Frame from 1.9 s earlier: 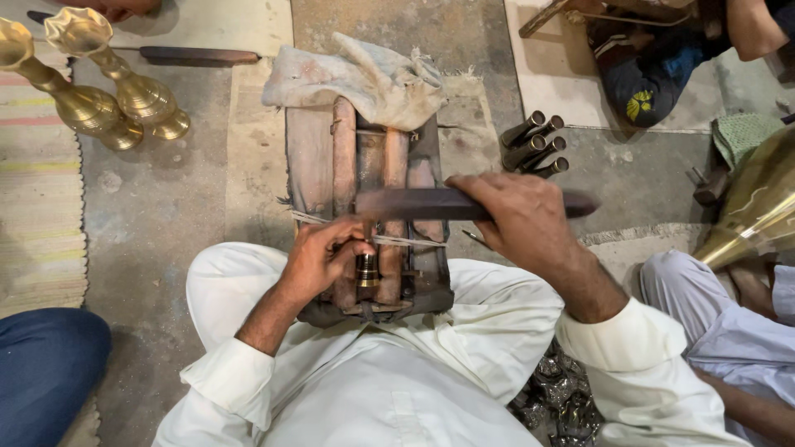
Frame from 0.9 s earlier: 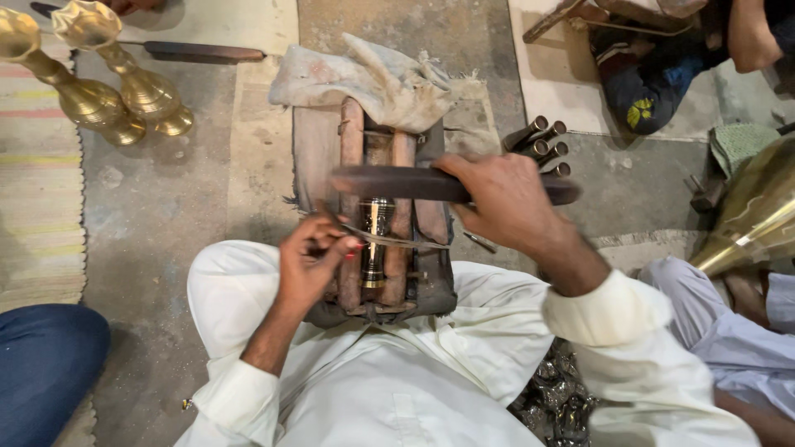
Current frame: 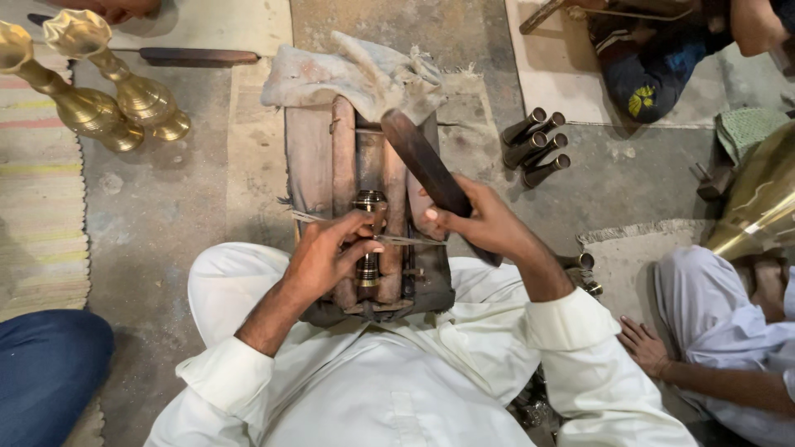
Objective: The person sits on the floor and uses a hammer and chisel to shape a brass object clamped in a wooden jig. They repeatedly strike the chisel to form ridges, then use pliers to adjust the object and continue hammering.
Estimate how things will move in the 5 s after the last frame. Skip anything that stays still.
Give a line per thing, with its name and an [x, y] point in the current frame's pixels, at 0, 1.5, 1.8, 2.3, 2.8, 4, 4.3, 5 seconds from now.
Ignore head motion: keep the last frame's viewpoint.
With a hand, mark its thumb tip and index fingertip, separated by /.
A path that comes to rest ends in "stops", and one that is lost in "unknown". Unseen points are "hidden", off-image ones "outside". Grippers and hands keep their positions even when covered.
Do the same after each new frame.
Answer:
dark flat wooden mallet stick: [440, 184] [424, 182] [361, 188] [426, 186] [491, 206] [498, 219] [501, 276] hidden
small brown chisel: [376, 222] [328, 216] [302, 232] [380, 221] [396, 224] [375, 223] [262, 220] [240, 222]
grey cord loop: [385, 238] [385, 238] [385, 238] [385, 238] [385, 238] [385, 238] [385, 238] [359, 230]
left hand: [378, 247]/[373, 218] [346, 233]/[337, 217] [325, 255]/[314, 235] [381, 249]/[378, 219] [388, 246]/[384, 228] [377, 245]/[372, 224] [280, 235]/[276, 225] [295, 170]/[307, 183]
right hand: [429, 214]/[427, 194] [430, 213]/[441, 191] [356, 217]/[372, 194] [422, 217]/[419, 199] [495, 222]/[492, 197] [503, 237]/[496, 211] [482, 279]/[490, 265] [391, 264]/[402, 232]

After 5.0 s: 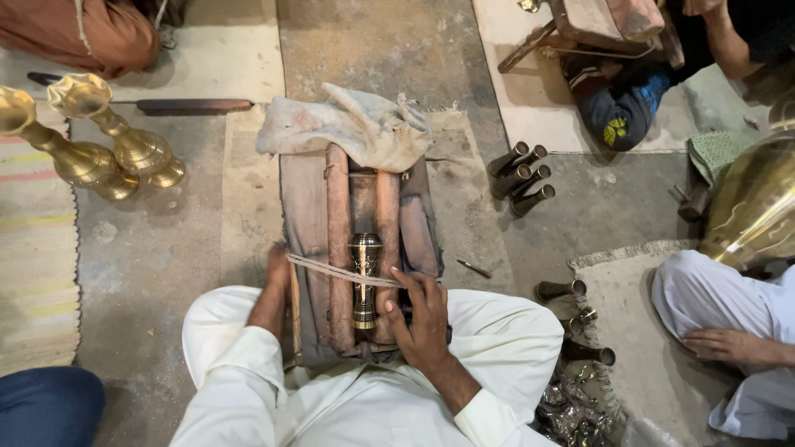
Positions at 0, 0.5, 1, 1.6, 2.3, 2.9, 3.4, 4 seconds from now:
dark flat wooden mallet stick: hidden hidden hidden hidden hidden hidden [470, 288] [485, 298]
small brown chisel: [236, 266] [220, 268] hidden hidden [280, 272] [378, 232] [402, 248] [412, 267]
grey cord loop: [356, 277] [315, 300] [341, 327] [370, 329] stops
left hand: [289, 212]/[302, 224] [242, 259]/[247, 265] [326, 331]/[320, 295] [293, 296]/[294, 282] [302, 298]/[295, 273] [373, 262]/[371, 232] [390, 268]/[397, 244] [384, 270]/[403, 258]
right hand: [387, 302]/[396, 269] [393, 316]/[406, 313] [364, 329]/[377, 287] [445, 281]/[447, 272] [397, 243]/[392, 223] [413, 276]/[414, 274] [465, 275]/[458, 270] [489, 324]/[500, 285]

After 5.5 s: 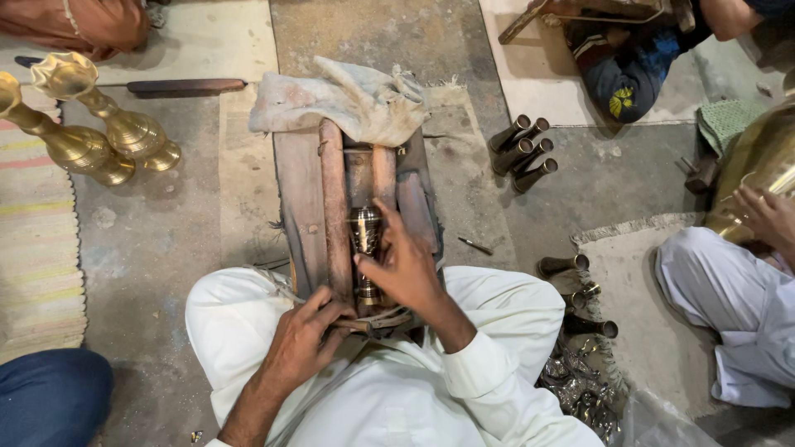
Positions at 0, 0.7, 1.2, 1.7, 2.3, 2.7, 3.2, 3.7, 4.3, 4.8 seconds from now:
small brown chisel: hidden hidden hidden hidden hidden hidden hidden hidden [268, 275] [283, 291]
small engraved black brass vase: [365, 253] [511, 229] [555, 268] hidden hidden hidden [550, 277] stops
small plain black brass vase: [535, 175] [535, 175] [535, 175] [535, 175] [529, 180] [507, 206] [364, 241] [364, 254] stops
grey cord loop: [363, 322] [397, 289] [401, 287] [401, 286] [401, 284] [396, 284] [357, 320] [360, 296] [348, 277] [349, 283]
left hand: [345, 333]/[347, 313] [355, 297]/[349, 290] [350, 297]/[345, 291] [344, 304]/[343, 291] [350, 314]/[350, 298] [351, 310]/[353, 296] [359, 328]/[358, 313] [343, 295]/[350, 275] [286, 278]/[280, 265] [294, 301]/[290, 281]
right hand: [363, 261]/[381, 204] [508, 244]/[519, 222] [530, 268]/[543, 262] [528, 211]/[536, 201] [529, 180]/[546, 166] [515, 209]/[531, 187] [371, 300]/[358, 285] [404, 287]/[406, 280] [414, 277]/[414, 273] [405, 263]/[413, 256]

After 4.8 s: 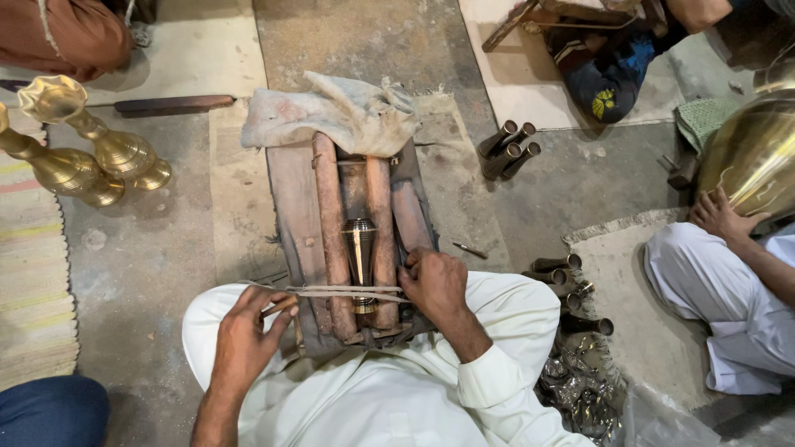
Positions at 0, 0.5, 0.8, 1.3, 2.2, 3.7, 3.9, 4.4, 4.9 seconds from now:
small brown chisel: [281, 305] [275, 328] [290, 330] [290, 352] hidden hidden hidden hidden hidden
metal divider compass: hidden hidden hidden [416, 260] [443, 255] [386, 261] stops
left hand: [293, 314]/[288, 295] [274, 334]/[272, 325] [291, 336]/[289, 326] [292, 361]/[287, 359] [289, 332]/[286, 305] [370, 267]/[363, 227] [371, 286]/[373, 252] [370, 275]/[372, 252] [371, 273]/[372, 249]
right hand: [402, 271]/[410, 264] [401, 270]/[413, 262] [403, 270]/[412, 266] [411, 265]/[411, 261] [428, 270]/[419, 250] [405, 275]/[390, 262] [398, 281]/[390, 274] [398, 277]/[397, 270] [402, 275]/[395, 267]

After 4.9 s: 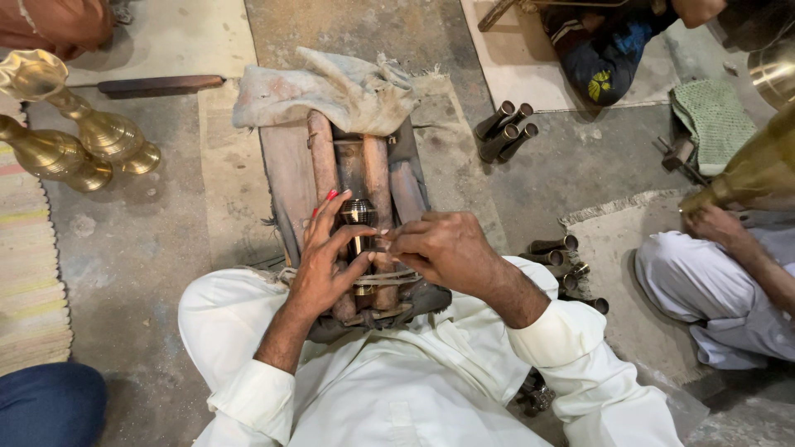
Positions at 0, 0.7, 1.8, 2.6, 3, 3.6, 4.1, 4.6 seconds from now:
metal divider compass: [385, 241] [391, 232] [402, 244] [391, 245] [385, 246] [400, 247] [402, 235] [407, 239]
left hand: [370, 255]/[370, 231] [366, 239]/[349, 198] [365, 238]/[351, 199] [369, 244]/[353, 197] [373, 260]/[354, 200] [368, 237]/[354, 201] [368, 237]/[354, 202] [358, 241]/[346, 196]
right hand: [401, 256]/[394, 248] [406, 246]/[382, 226] [391, 254]/[394, 230] [380, 275]/[377, 267] [399, 262]/[390, 258] [406, 262]/[392, 241] [407, 245]/[396, 231] [387, 251]/[390, 247]

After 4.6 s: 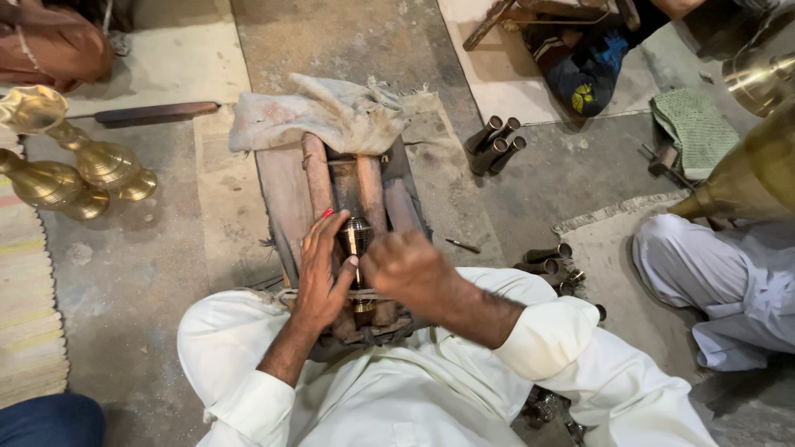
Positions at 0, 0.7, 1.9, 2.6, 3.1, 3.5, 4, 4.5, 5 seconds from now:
metal divider compass: [403, 254] [410, 260] [380, 258] [400, 253] [413, 250] [419, 255] [397, 260] [376, 255] hidden
left hand: [355, 258]/[342, 214] [368, 263]/[353, 213] [362, 263]/[345, 215] [361, 267]/[349, 214] [369, 269]/[359, 209] [374, 272]/[355, 215] [379, 266]/[357, 209] [355, 257]/[348, 212] [354, 259]/[350, 213]
right hand: [384, 267]/[387, 262] [411, 269]/[407, 250] [395, 271]/[381, 257] [372, 280]/[367, 269] [411, 254]/[409, 240] [417, 261]/[415, 246] [395, 264]/[393, 256] [391, 261]/[384, 256] [397, 259]/[385, 255]

